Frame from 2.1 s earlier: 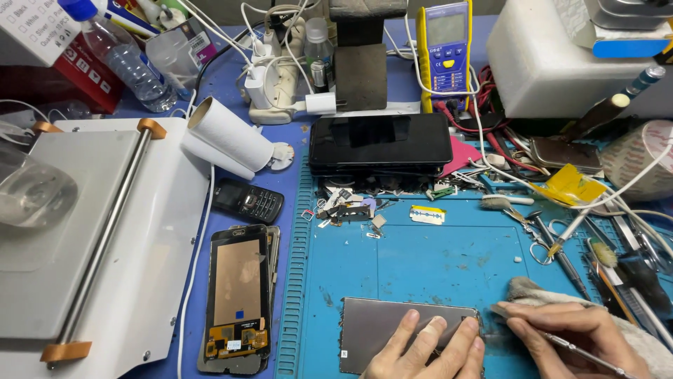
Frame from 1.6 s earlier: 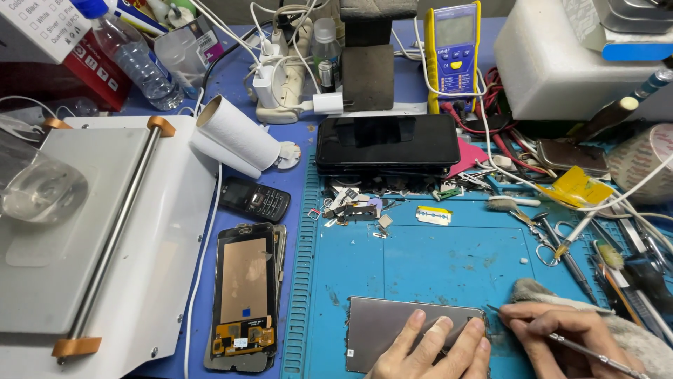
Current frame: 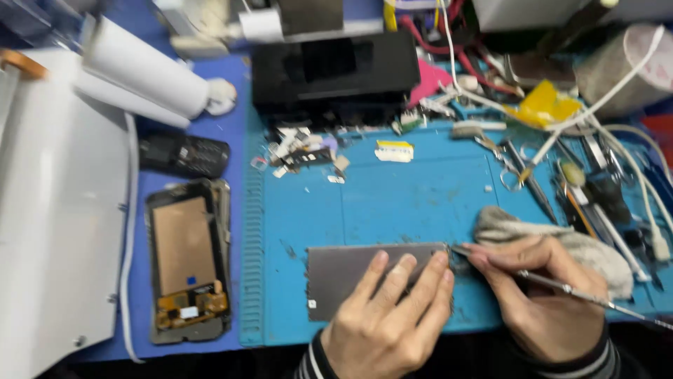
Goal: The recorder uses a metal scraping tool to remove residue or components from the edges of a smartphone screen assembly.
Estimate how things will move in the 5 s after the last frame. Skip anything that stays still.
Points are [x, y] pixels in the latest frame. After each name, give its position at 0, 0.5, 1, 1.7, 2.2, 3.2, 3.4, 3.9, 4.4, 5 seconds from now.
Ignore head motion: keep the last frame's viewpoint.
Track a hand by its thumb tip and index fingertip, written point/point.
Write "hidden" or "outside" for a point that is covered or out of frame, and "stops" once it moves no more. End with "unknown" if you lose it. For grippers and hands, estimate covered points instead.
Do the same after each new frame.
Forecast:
metal scraping tool: [563, 287] [559, 289] [534, 285] [540, 288] [544, 290] [550, 292] [550, 296] [554, 296] [552, 298] [554, 302]
gray smartphone screen panel: [379, 282] [378, 279] [382, 282] [385, 287] [385, 288] [385, 287] [385, 288] [386, 291] stops
left hand: [439, 293]/[446, 273] [435, 288]/[440, 268] [444, 284]/[456, 275] [444, 288]/[457, 283] [442, 291]/[455, 284] [445, 290]/[459, 283] [445, 291]/[458, 284] [446, 294]/[459, 287] [446, 295]/[459, 290] [449, 298]/[457, 294]
right hand: [475, 263]/[500, 273] [478, 264]/[518, 277] [481, 267]/[508, 273] [486, 274]/[511, 278] [482, 272]/[506, 278] [478, 272]/[501, 282] [480, 274]/[503, 284] [479, 272]/[504, 284] [477, 273]/[500, 285] [478, 277]/[504, 288]

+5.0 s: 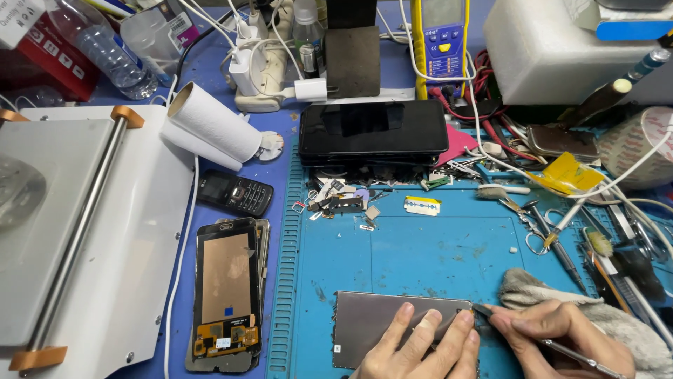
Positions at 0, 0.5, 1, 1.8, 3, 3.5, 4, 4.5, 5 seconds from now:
metal scraping tool: [570, 354] [579, 346] [567, 339] [570, 349] [574, 348] [566, 342] [565, 343] [574, 347] [568, 350]
left hand: [465, 341]/[472, 335] [456, 338]/[463, 318] [454, 332]/[457, 315] [451, 335]/[454, 317] [451, 335]/[454, 317] [451, 333]/[453, 316] [450, 336]/[453, 318] [451, 336]/[456, 316] [462, 339]/[474, 333]
right hand: [494, 324]/[520, 336] [490, 310]/[530, 327] [489, 311]/[528, 324] [494, 319]/[532, 334] [496, 318]/[535, 335] [492, 314]/[532, 332] [489, 312]/[530, 331] [495, 311]/[539, 332] [499, 320]/[523, 336]

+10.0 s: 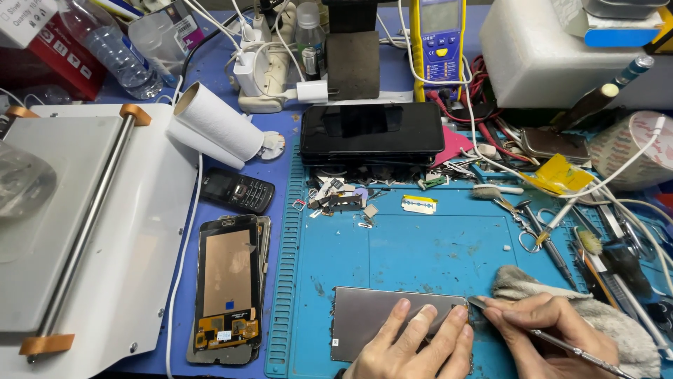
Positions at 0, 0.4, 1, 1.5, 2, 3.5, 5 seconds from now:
metal scraping tool: [564, 345] [561, 345] [566, 354] [583, 351] [576, 342] [565, 340] [568, 350]
left hand: [459, 339]/[466, 332] [458, 337]/[465, 332] [460, 338]/[467, 336] [457, 344]/[466, 325] [457, 335]/[463, 315] [461, 338]/[469, 333] [456, 342]/[466, 339]
right hand: [492, 315]/[515, 333] [488, 317]/[512, 333] [491, 323]/[515, 340] [492, 319]/[528, 334] [494, 316]/[532, 329] [494, 319]/[520, 333] [495, 320]/[527, 347]

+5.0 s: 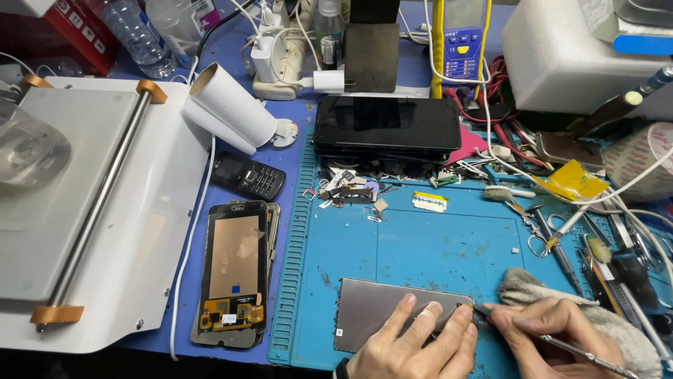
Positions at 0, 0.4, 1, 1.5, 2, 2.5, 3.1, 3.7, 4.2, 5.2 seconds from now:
metal scraping tool: [569, 347] [570, 346] [621, 347] [573, 342] [571, 354] [577, 360] [580, 372] [544, 359] [557, 364] [557, 367]
dirty gray cloth: [577, 307] [577, 307] [601, 297] [607, 317] stops
right hand: [498, 315]/[528, 342] [499, 313]/[526, 335] [547, 301]/[580, 316] [504, 309]/[525, 319] [500, 317]/[520, 329] [499, 313]/[525, 330] [497, 322]/[530, 341] [506, 343]/[514, 340] [496, 330]/[512, 348] [494, 325]/[509, 344]

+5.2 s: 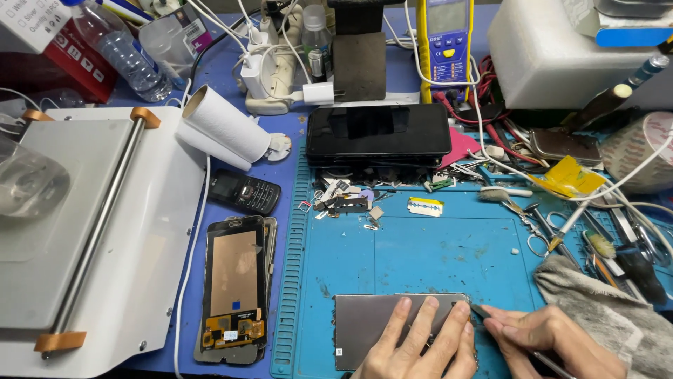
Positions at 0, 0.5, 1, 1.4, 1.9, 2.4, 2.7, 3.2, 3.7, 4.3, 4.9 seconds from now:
left hand: [458, 331]/[462, 332] [458, 335]/[463, 334] [460, 335]/[464, 335] [460, 337]/[465, 336] [460, 338]/[464, 339] [449, 332]/[454, 317] stops
right hand: [489, 327]/[504, 346] [487, 324]/[504, 346] [491, 328]/[509, 350] [489, 331]/[508, 352] [489, 333]/[508, 354] [477, 314]/[502, 331] [480, 321]/[511, 342] [480, 321]/[506, 336] [478, 323]/[503, 337] [479, 323]/[509, 341] [479, 321]/[509, 341]

